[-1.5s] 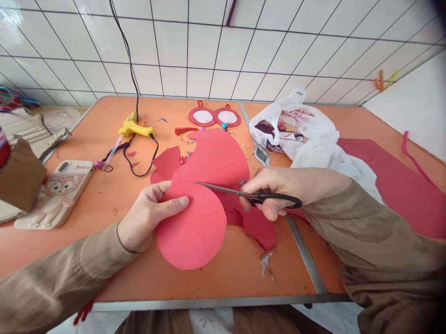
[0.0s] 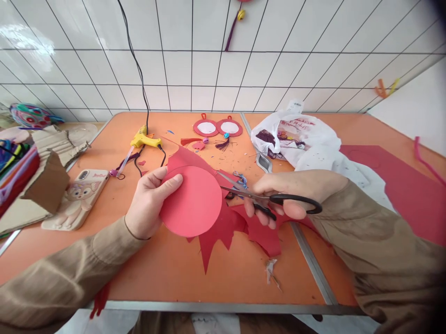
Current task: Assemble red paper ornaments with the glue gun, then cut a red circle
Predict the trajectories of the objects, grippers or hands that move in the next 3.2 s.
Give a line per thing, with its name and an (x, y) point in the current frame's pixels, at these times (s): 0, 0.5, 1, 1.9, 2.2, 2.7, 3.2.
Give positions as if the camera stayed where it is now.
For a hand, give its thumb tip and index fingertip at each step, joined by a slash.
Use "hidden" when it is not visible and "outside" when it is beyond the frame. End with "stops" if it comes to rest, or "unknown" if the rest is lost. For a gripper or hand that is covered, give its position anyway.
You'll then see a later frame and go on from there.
red paper circle with attached excess paper: (193, 201) (210, 215) (218, 229) (216, 226) (216, 227) stops
black-handled scissors: (263, 199) (276, 194) (267, 200) (258, 198) (255, 197) (252, 199) (251, 199)
left hand: (189, 175)/(185, 174) (211, 187)/(207, 191) (221, 199)/(216, 198) (216, 201)/(217, 200) (216, 202)/(219, 198) (215, 203)/(218, 198) (215, 203)/(215, 204)
right hand: (304, 221)/(255, 217) (308, 202)/(268, 218) (293, 218)/(254, 221) (279, 227)/(246, 214) (274, 225)/(247, 216) (269, 220)/(242, 218) (270, 219)/(246, 217)

